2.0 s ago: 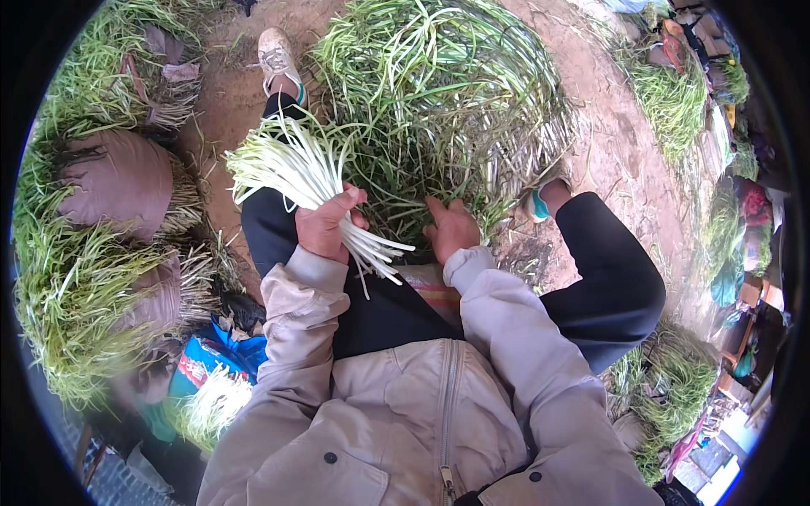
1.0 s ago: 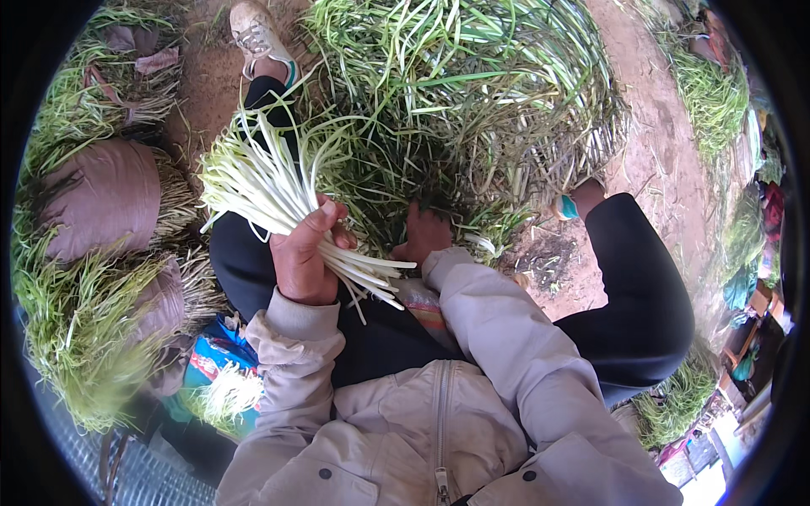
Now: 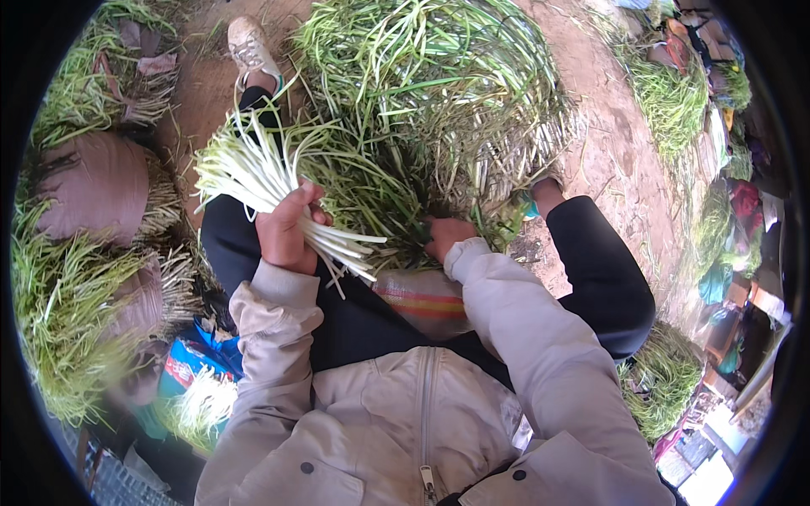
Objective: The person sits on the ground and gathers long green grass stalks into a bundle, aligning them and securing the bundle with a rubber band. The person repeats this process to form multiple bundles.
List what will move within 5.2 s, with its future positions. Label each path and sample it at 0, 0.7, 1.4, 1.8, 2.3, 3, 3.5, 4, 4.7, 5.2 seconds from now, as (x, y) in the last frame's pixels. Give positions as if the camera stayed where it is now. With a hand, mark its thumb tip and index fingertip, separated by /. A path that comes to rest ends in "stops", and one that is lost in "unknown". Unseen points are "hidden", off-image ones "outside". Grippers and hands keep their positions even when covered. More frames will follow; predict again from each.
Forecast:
bundle of pale green stalks: (276, 197) (276, 193) (280, 191) (216, 195) (225, 177) (241, 170) (250, 155) (274, 162) (285, 185) (297, 194)
heap of loose green leaf scraps: (395, 215) (418, 235) (426, 238) (441, 246) (487, 242) stops
clump of green leaf scraps: hidden hidden hidden hidden hidden hidden (597, 192) (614, 186) stops
left hand: (306, 188)/(304, 179) (309, 181)/(307, 181) (311, 181)/(309, 178) (213, 196)/(226, 176) (231, 174)/(238, 162) (255, 159)/(259, 155) (267, 147)/(273, 145) (293, 156)/(299, 152) (326, 194)/(327, 187) (334, 196)/(333, 189)
right hand: (429, 247)/(428, 223) (488, 260)/(488, 255) (380, 252)/(376, 237) (450, 266)/(449, 269) (559, 256)/(548, 230) (540, 166)/(538, 162) (577, 233)/(574, 226) (608, 226)/(607, 212) (317, 235)/(324, 195) (335, 269)/(331, 249)

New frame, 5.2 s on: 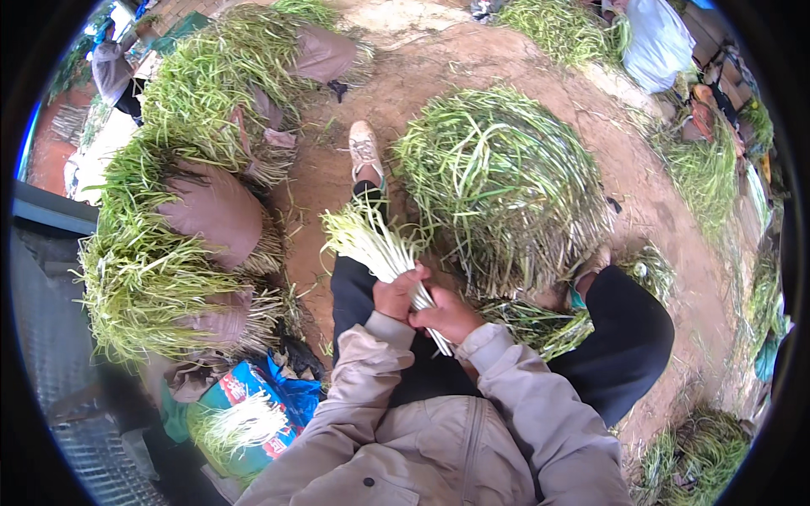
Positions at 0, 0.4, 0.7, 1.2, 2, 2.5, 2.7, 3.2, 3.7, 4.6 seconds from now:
bundle of pale green stalks: (392, 262) (399, 278) (387, 287) (335, 242) (364, 333) (367, 331) stops
left hand: (418, 268)/(418, 265) (394, 261)/(420, 257) (343, 241)/(389, 233) (352, 228)/(377, 215) (365, 369)/(362, 367) (372, 362)/(370, 361) (373, 360)/(371, 359) stops
right hand: (411, 318)/(409, 307) (418, 344)/(422, 335) (404, 359)/(411, 347) (347, 372)/(347, 334) (512, 267)/(512, 268) (393, 336)/(394, 323) (396, 329)/(400, 318) (391, 334)/(393, 326) (390, 335)/(392, 331) (393, 330)/(400, 328)

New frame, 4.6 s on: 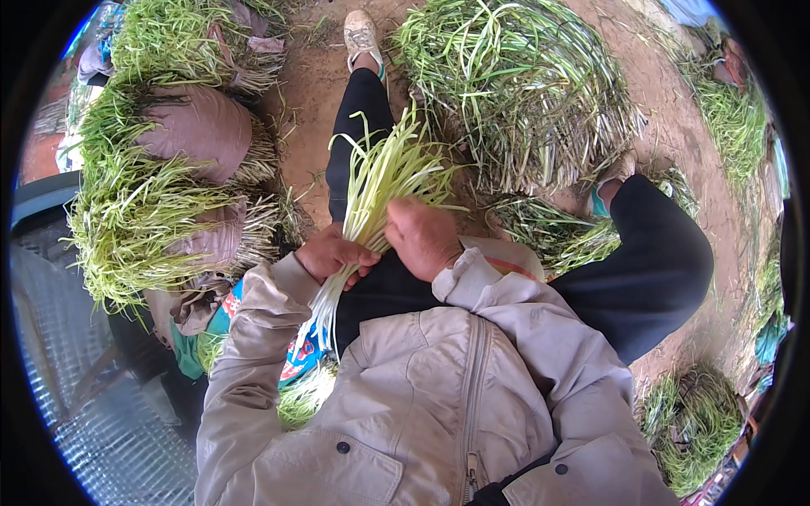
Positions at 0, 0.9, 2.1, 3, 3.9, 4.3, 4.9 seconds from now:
bundle of pale green stalks: (366, 219) (368, 220) (369, 262) (377, 262) (381, 259) (386, 254) (377, 254)
left hand: (376, 258)/(371, 260) (380, 259)/(376, 261) (351, 322)/(348, 315) (356, 321)/(356, 309) (354, 321)/(357, 307) (353, 320)/(357, 307) (345, 325)/(351, 303)
right hand: (392, 222)/(400, 219) (384, 202)/(396, 200) (402, 194)/(394, 197) (399, 197)/(403, 197) (403, 198)/(403, 196) (436, 186)/(437, 192) (417, 188)/(409, 181)

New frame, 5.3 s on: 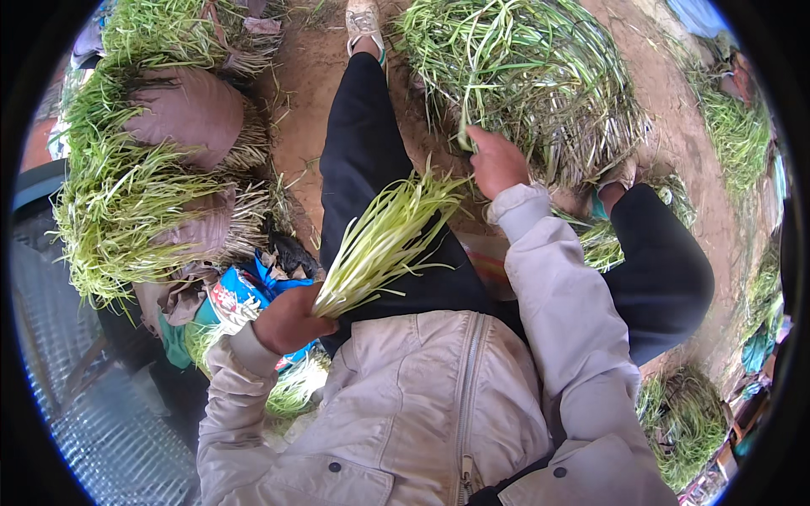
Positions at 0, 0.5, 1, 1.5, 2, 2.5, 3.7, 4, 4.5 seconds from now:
right hand: (473, 153)/(470, 134) (432, 187)/(435, 184) (425, 184)/(409, 164) (459, 150)/(454, 141) (430, 194)/(428, 190) (466, 183)/(452, 162) (500, 179)/(503, 180) (422, 178)/(413, 163) (430, 159)/(425, 155)

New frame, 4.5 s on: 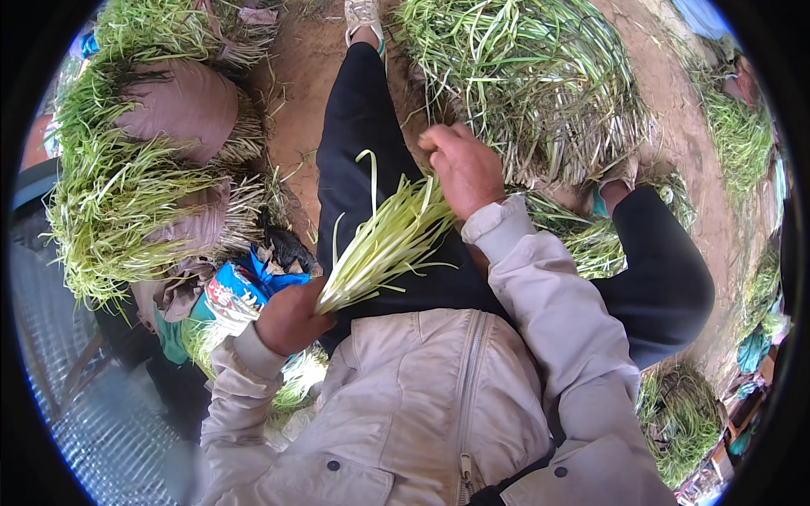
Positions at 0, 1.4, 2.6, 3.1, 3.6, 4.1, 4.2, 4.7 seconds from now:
right hand: (432, 155)/(426, 150) (413, 214)/(421, 208) (511, 191)/(517, 190) (455, 187)/(459, 188) (406, 194)/(406, 187) (461, 176)/(457, 160) (434, 201)/(423, 179) (409, 216)/(418, 214)

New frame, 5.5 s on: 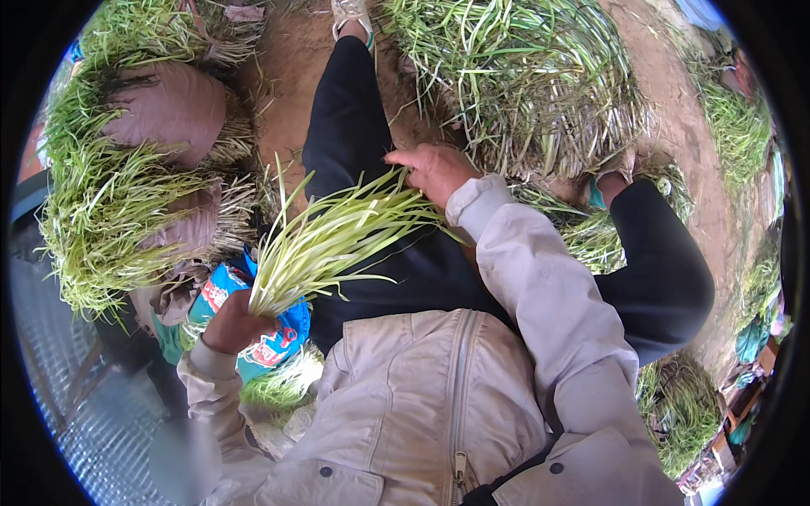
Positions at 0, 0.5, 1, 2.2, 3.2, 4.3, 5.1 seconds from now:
bundle of pale green stalks: (316, 247) (331, 243) (320, 243) (326, 244) stops
left hand: (278, 327)/(279, 315) (290, 318)/(292, 307) (278, 316)/(281, 302) (290, 322)/(291, 313) (300, 317)/(301, 306) (310, 316)/(312, 306) (316, 318)/(320, 305)
right hand: (414, 176)/(393, 158) (445, 179)/(443, 178) (434, 149)/(421, 120) (490, 179)/(485, 180) (416, 243)/(420, 227) (414, 246)/(406, 233) (464, 213)/(463, 210)

